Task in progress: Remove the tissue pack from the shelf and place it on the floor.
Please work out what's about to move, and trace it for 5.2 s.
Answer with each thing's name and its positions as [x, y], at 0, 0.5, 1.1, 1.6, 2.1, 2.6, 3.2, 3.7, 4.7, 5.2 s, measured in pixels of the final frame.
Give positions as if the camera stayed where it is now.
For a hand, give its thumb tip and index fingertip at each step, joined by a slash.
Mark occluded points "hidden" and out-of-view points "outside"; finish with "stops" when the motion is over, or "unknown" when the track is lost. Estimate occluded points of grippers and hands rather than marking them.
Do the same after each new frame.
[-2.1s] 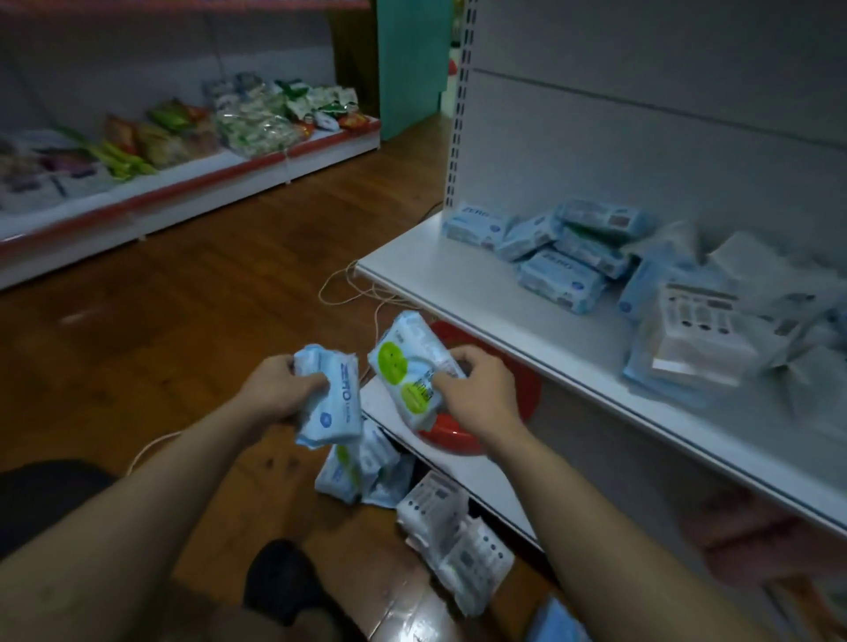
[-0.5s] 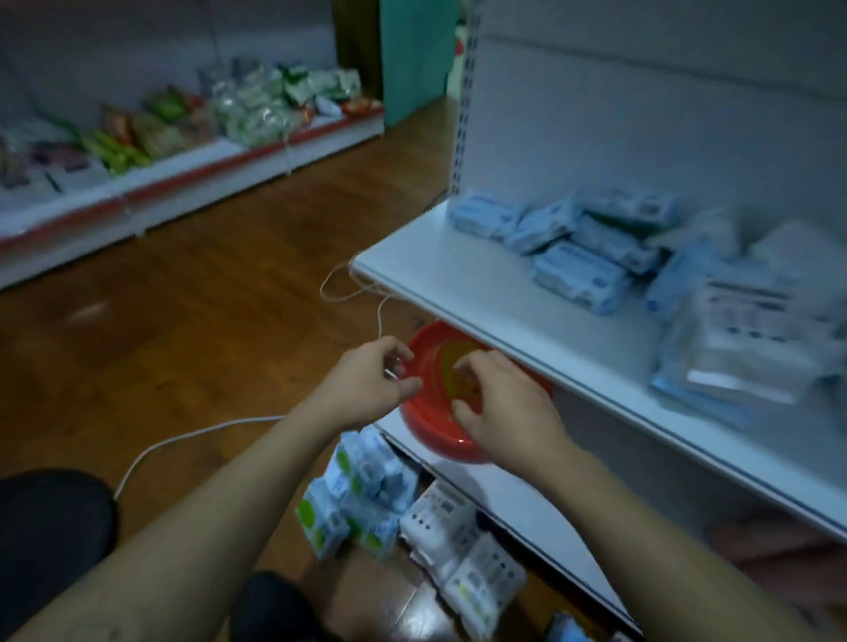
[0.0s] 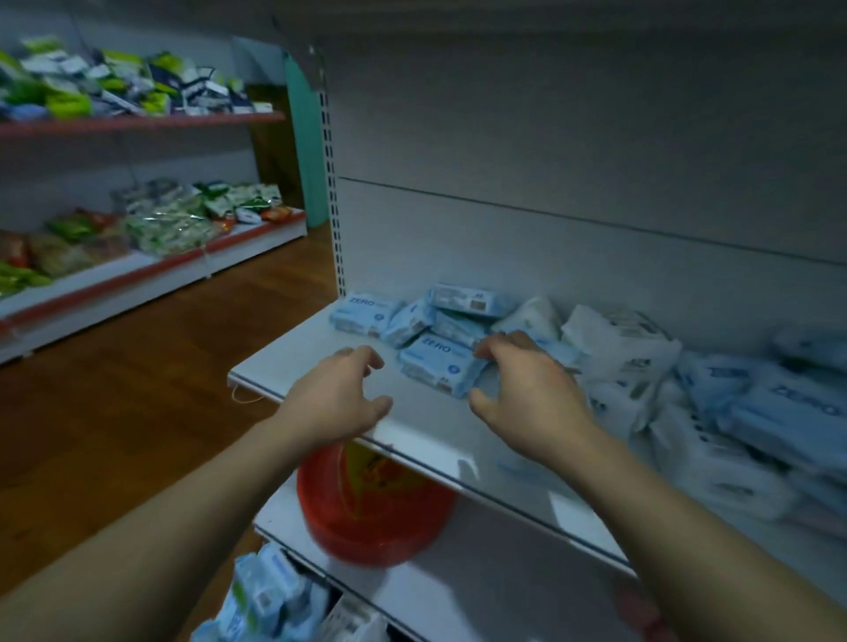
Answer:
light blue tissue pack: [409, 320] [418, 314] [373, 270] [156, 505] outside outside outside stops
light blue tissue pack: [470, 299] [458, 297] [463, 245] [263, 484] outside [239, 606] [247, 601] stops
light blue tissue pack: [365, 314] [365, 314] [365, 314] [365, 314] [365, 314] [365, 314] [365, 314] [365, 314] [369, 330] [320, 406]
light blue tissue pack: [441, 363] [441, 363] [441, 363] [441, 363] [441, 363] [441, 363] [441, 363] [441, 363] [425, 368] [414, 416]
left hand: [393, 395]/[380, 358] [418, 329]/[405, 303] [362, 256]/[357, 258] [133, 495]/[129, 499] outside outside [184, 552]/[180, 540] [334, 421]/[325, 377] [376, 353]/[367, 316] [322, 430]/[309, 374]
right hand: [468, 382]/[472, 342] [471, 322]/[470, 282] [463, 260]/[479, 257] [252, 509]/[272, 492] outside/[264, 631] [239, 608]/[260, 588] [247, 549]/[281, 500] [379, 417]/[410, 363] [385, 366]/[434, 364] [392, 424]/[432, 387]

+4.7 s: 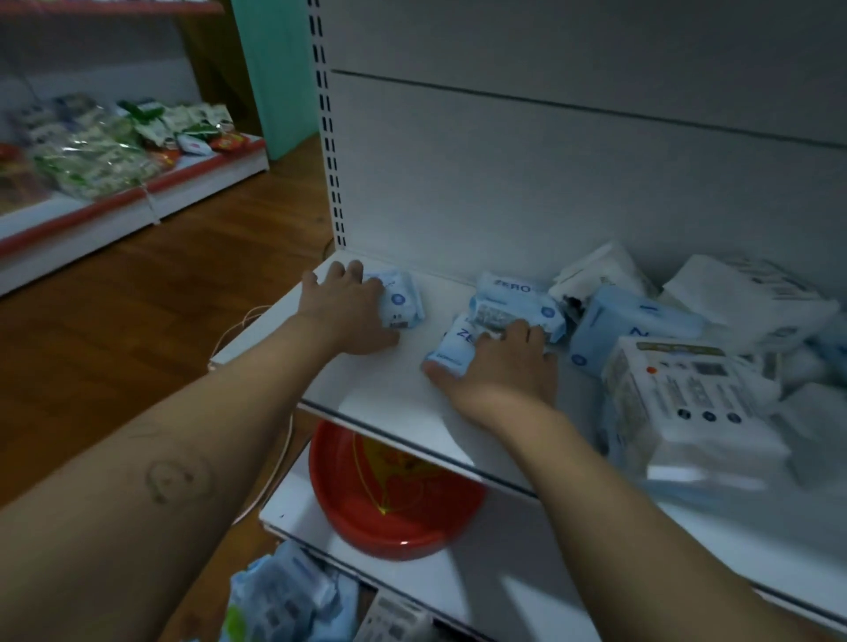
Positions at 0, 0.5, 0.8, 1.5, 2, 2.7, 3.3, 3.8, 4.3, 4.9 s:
light blue tissue pack: [386, 299] [343, 418] [348, 463] outside outside outside stops
light blue tissue pack: [470, 349] [468, 420] [476, 437] [267, 620] outside stops
white printed tissue pack: [688, 408] [688, 408] [688, 408] [688, 408] [688, 408] [688, 408] [688, 408] [688, 408] [720, 394] [660, 423]
left hand: [400, 331]/[380, 279] [350, 455]/[320, 373] [344, 496]/[316, 450] outside/[93, 637] outside outside/[132, 618] outside/[431, 537] [815, 603]/[758, 468] [774, 457]/[696, 368] [689, 495]/[636, 373]
right hand: [425, 354]/[481, 343] [449, 439]/[493, 380] [443, 458]/[503, 418] [262, 638]/[291, 578] outside outside [598, 620]/[632, 496] outside outside [718, 322]/[808, 278]

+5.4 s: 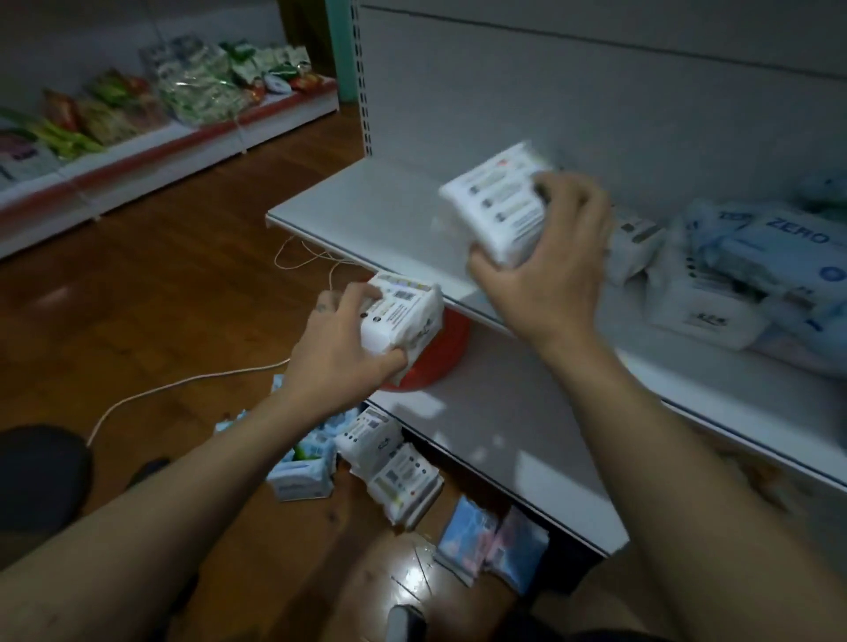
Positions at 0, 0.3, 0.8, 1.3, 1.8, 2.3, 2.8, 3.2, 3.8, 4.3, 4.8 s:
white printed tissue pack: [400, 318] [300, 474] [308, 533] [322, 518] [334, 522] stops
white printed tissue pack: [503, 203] [392, 413] [343, 601] [372, 547] [371, 540] [370, 547] stops
light blue tissue pack: [543, 282] [543, 282] [543, 282] [543, 282] [543, 282] [543, 282] [543, 282] [543, 282] [529, 274] [359, 340] [250, 449]
light blue tissue pack: [541, 206] [541, 206] [541, 206] [541, 206] [541, 206] [541, 206] [541, 206] [541, 206] [541, 206] [542, 207] [322, 333]
left hand: [402, 350]/[383, 290] [308, 504]/[281, 466] [315, 543]/[284, 518] [332, 542]/[311, 521] [328, 530]/[327, 515] [357, 476]/[356, 462] [482, 371]/[477, 324] [571, 315]/[550, 260] [537, 305]/[513, 276] [373, 371]/[342, 355] [269, 463]/[235, 467]
right hand: [478, 243]/[537, 184] [375, 444]/[414, 383] [330, 616]/[365, 559] [372, 578]/[383, 539] [364, 562]/[382, 542] [375, 513]/[386, 502] [533, 365]/[544, 310] [643, 362]/[665, 312] [591, 272]/[601, 241] [546, 226]/[572, 187] [327, 342]/[329, 310]

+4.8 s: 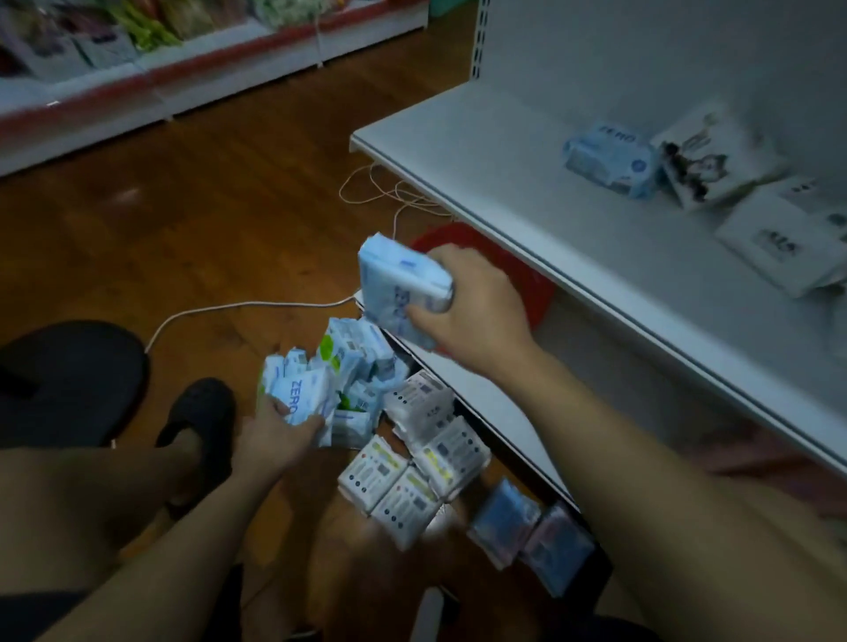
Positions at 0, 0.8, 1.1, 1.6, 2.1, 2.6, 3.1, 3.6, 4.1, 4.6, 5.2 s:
light blue tissue pack: [303, 397] [246, 454] [267, 444] [293, 452] stops
light blue tissue pack: [402, 290] [316, 455] [307, 437] [323, 440] stops
light blue tissue pack: [613, 159] [613, 159] [613, 159] [613, 159] [613, 159] [613, 159] [617, 155] [617, 199] [676, 307] [701, 321] [465, 354]
light blue tissue pack: outside outside outside outside outside outside outside outside outside outside [644, 318]
left hand: [321, 417]/[287, 414] [256, 459]/[232, 467] [278, 454]/[265, 452] [280, 423]/[274, 418] [489, 344]/[480, 286] [639, 276]/[638, 209] [659, 198]/[623, 145] [643, 225]/[614, 175] [724, 329]/[642, 264] [730, 347]/[645, 281] [458, 357]/[438, 320]
right hand: [414, 305]/[421, 267] [303, 447]/[315, 424] [304, 443]/[309, 412] [348, 390]/[350, 349] [537, 331]/[563, 265] [798, 317]/outside [778, 254]/[806, 202] [835, 235]/[845, 197] outside outside [646, 338]/[701, 256]

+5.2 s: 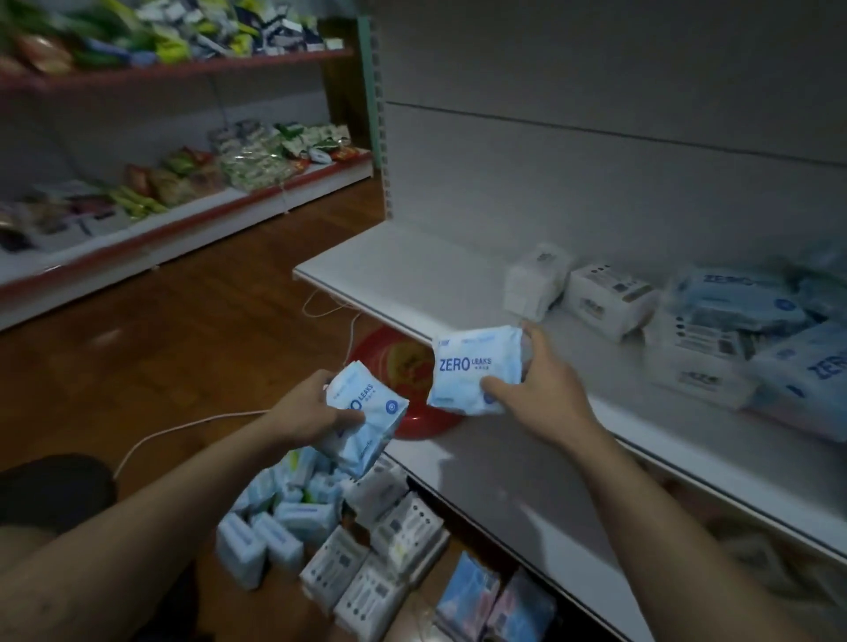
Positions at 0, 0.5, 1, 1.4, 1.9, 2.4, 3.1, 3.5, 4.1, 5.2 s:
light blue tissue pack: [363, 416] [242, 540] [203, 542] [217, 484] [211, 488] stops
light blue tissue pack: [476, 369] [379, 493] [308, 544] [303, 502] [293, 504] [302, 499] stops
light blue tissue pack: [807, 371] hidden hidden hidden hidden hidden outside outside outside [338, 405]
light blue tissue pack: [735, 298] [735, 298] [735, 298] [735, 298] [735, 298] [735, 298] [735, 298] [729, 300] [709, 300] [250, 394]
left hand: [363, 421]/[347, 394] [246, 524]/[222, 514] [212, 541]/[183, 549] [219, 488]/[216, 491] [225, 496]/[207, 492] [327, 401]/[319, 367] [659, 376]/[646, 320] [722, 348]/[719, 288] [719, 334]/[726, 262] [276, 416]/[224, 372]
right hand: [484, 384]/[513, 324] [369, 502]/[379, 465] [282, 540]/[296, 513] [272, 502]/[289, 470] [272, 483]/[291, 428] [387, 387]/[408, 321] [781, 400]/outside [799, 389]/outside [817, 362]/outside [351, 415]/[360, 396]

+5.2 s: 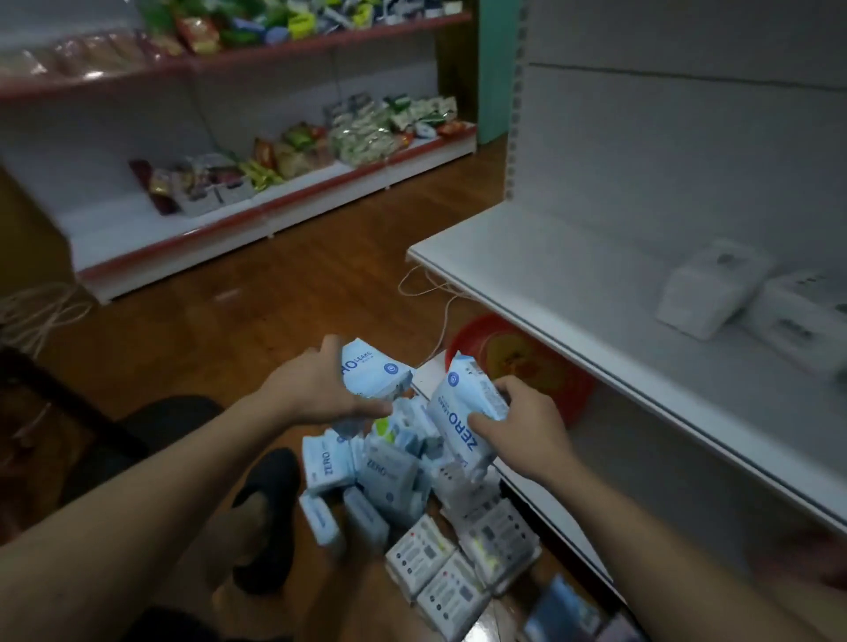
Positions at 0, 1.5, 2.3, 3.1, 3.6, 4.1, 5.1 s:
light blue tissue pack: [467, 412] [346, 483] [312, 520] hidden hidden hidden hidden
light blue tissue pack: [368, 380] [341, 438] hidden hidden hidden hidden hidden
left hand: [396, 409]/[345, 353] [324, 443]/[312, 434] [364, 439]/[361, 405] [817, 463]/[817, 399] outside outside outside
right hand: [472, 419]/[481, 399] [355, 502]/[362, 485] [435, 408]/[455, 382] outside outside outside outside

